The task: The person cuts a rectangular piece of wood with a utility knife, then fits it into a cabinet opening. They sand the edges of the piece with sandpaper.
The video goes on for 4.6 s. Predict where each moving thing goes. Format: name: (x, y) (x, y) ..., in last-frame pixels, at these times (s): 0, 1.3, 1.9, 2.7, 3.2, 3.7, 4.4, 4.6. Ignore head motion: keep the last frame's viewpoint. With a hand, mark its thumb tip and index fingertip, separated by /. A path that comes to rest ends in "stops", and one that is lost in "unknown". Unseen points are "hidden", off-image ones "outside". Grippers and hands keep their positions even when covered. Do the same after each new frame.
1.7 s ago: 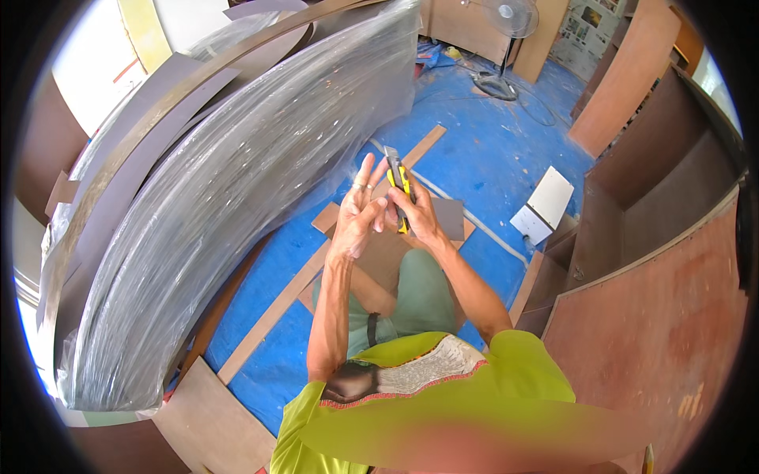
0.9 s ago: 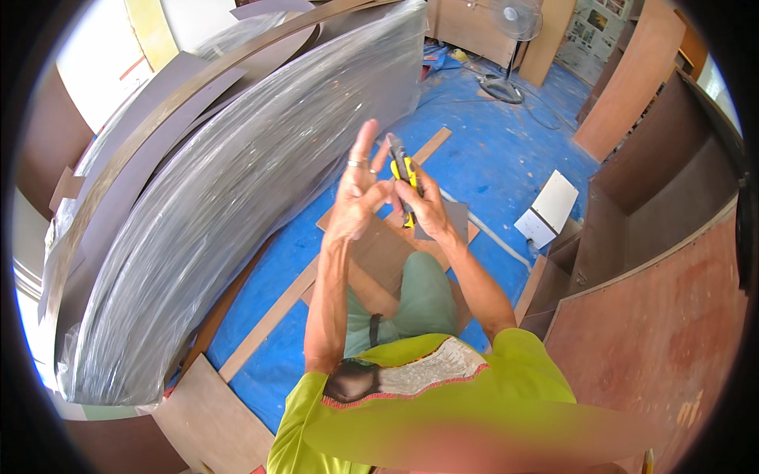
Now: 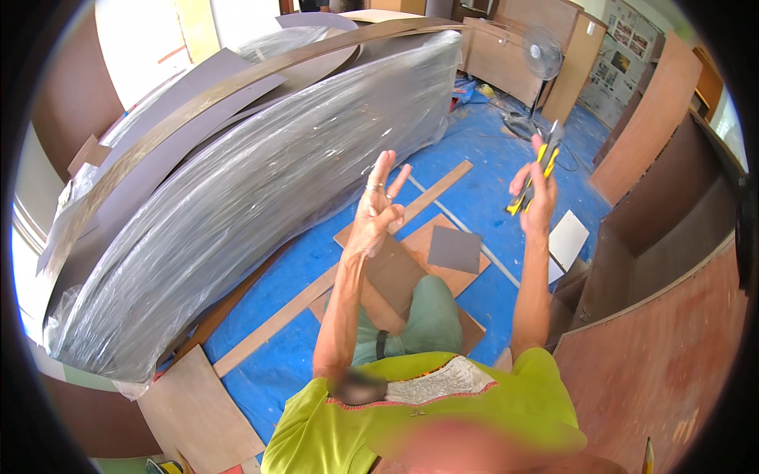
yellow and black utility knife: (540, 166) (441, 290) (440, 286) (438, 287) (477, 176) (434, 277) stops
left hand: (401, 214)/(385, 151) (365, 313)/(368, 304) stops
right hand: (536, 164)/(534, 141) (437, 283)/(435, 281) (435, 282)/(436, 278) (433, 283)/(433, 282) (470, 177)/(470, 174) (430, 274)/(429, 276) stops

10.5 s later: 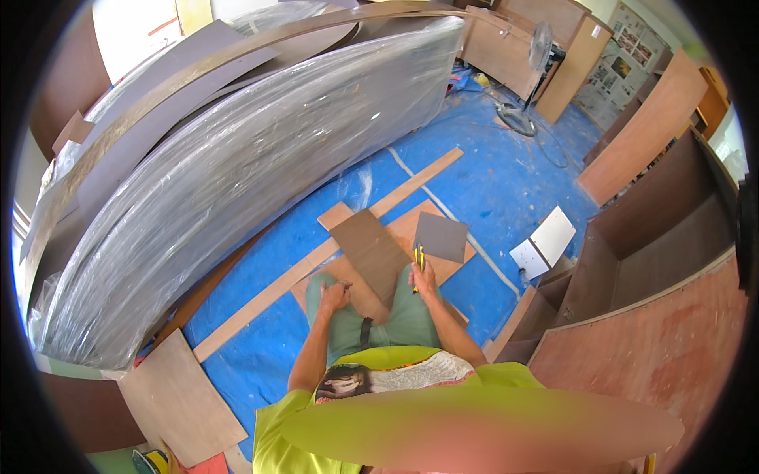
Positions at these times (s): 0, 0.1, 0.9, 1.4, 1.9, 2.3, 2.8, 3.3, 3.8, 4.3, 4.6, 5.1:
yellow and black utility knife: (419, 261) (420, 261) (556, 116) (411, 259) (403, 260) (472, 189) (577, 79) (465, 204) (413, 258) stops
right hand: (413, 262)/(417, 260) (413, 263)/(418, 260) (547, 112)/(552, 116) (406, 260)/(411, 254) (397, 267)/(403, 258) (466, 192)/(470, 187) (570, 87)/(584, 81) (462, 205)/(464, 211) (409, 262)/(412, 259) stops

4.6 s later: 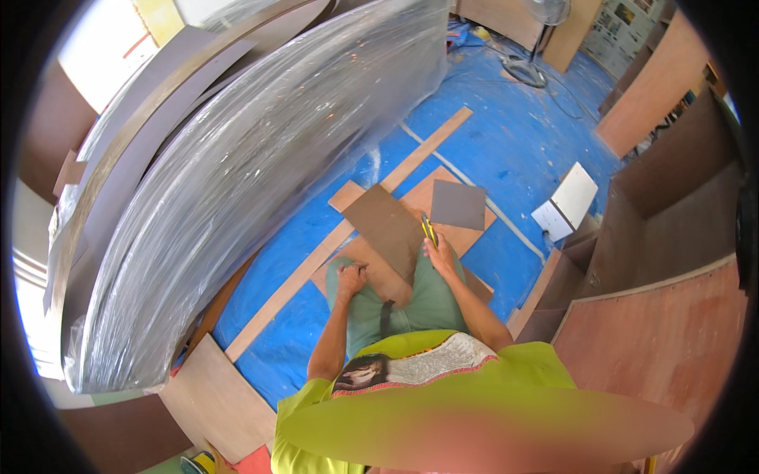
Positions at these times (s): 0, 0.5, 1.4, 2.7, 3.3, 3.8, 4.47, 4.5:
yellow and black utility knife: (429, 232) (433, 231) (442, 230) (463, 175) (434, 225) (435, 225) (568, 107) (569, 104)
right hand: (426, 239)/(430, 233) (430, 237)/(432, 234) (438, 232)/(440, 231) (462, 172)/(458, 177) (431, 229)/(434, 226) (433, 229)/(433, 230) (567, 102)/(559, 105) (570, 96)/(562, 99)

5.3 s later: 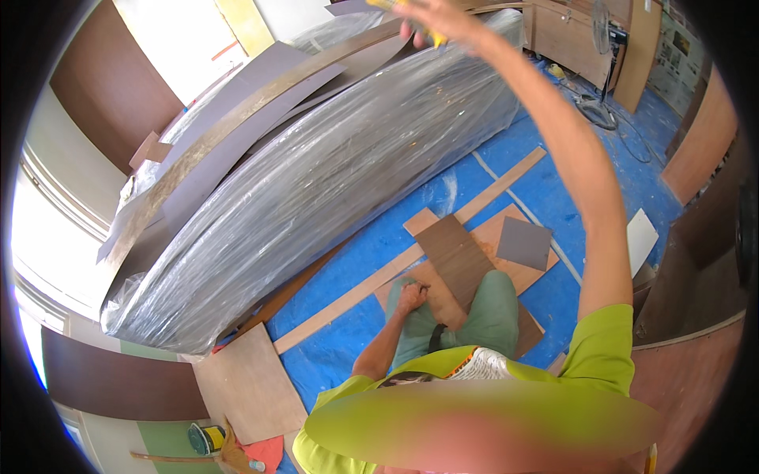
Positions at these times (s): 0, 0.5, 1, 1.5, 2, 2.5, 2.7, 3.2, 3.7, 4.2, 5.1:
yellow and black utility knife: (403, 14) (488, 253) (494, 265) (497, 265) (502, 264) (499, 266) (500, 266) (501, 267) (501, 267) (498, 267) (477, 260)
left hand: (425, 289)/(427, 287) (427, 290)/(429, 287) (424, 290)/(427, 288) (425, 293)/(429, 291) (427, 295)/(432, 292) (430, 299)/(434, 295) (428, 297)/(431, 294) (428, 296)/(432, 291) (448, 281)/(443, 273) (457, 271)/(452, 275) (457, 270)/(454, 272)
right hand: (393, 16)/(394, 16) (486, 259)/(486, 258) (492, 272)/(494, 270) (494, 270)/(495, 269) (499, 269)/(499, 268) (497, 270)/(497, 268) (496, 270)/(497, 269) (498, 269)/(498, 270) (499, 271)/(498, 272) (495, 274)/(498, 272) (478, 256)/(478, 262)

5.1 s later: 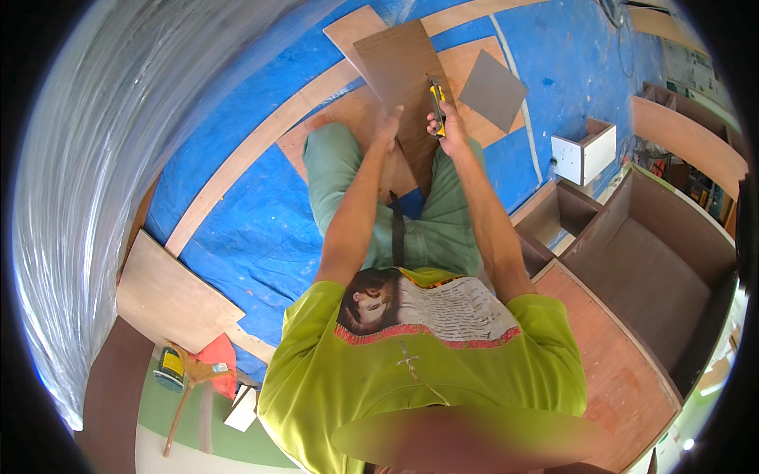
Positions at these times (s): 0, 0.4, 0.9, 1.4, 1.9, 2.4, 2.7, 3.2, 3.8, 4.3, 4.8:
yellow and black utility knife: (438, 104) (435, 104) (432, 106) (431, 105) (430, 105) (428, 102) (443, 103) (438, 93) (441, 96) (424, 108) (411, 105)
left hand: (402, 106)/(392, 102) (398, 107)/(387, 102) (399, 108)/(391, 100) (398, 108)/(391, 100) (398, 109)/(390, 101) (399, 108)/(390, 101) (398, 107)/(388, 102) (399, 108)/(392, 100) (396, 109)/(379, 108) (394, 110)/(378, 109) (392, 115)/(385, 110)
right hand: (443, 101)/(438, 106) (440, 102)/(435, 106) (436, 106)/(432, 110) (437, 106)/(431, 111) (436, 102)/(431, 108) (434, 98)/(427, 99) (438, 110)/(451, 92) (447, 111)/(444, 89) (449, 113)/(445, 92) (434, 110)/(424, 110) (418, 105)/(406, 107)

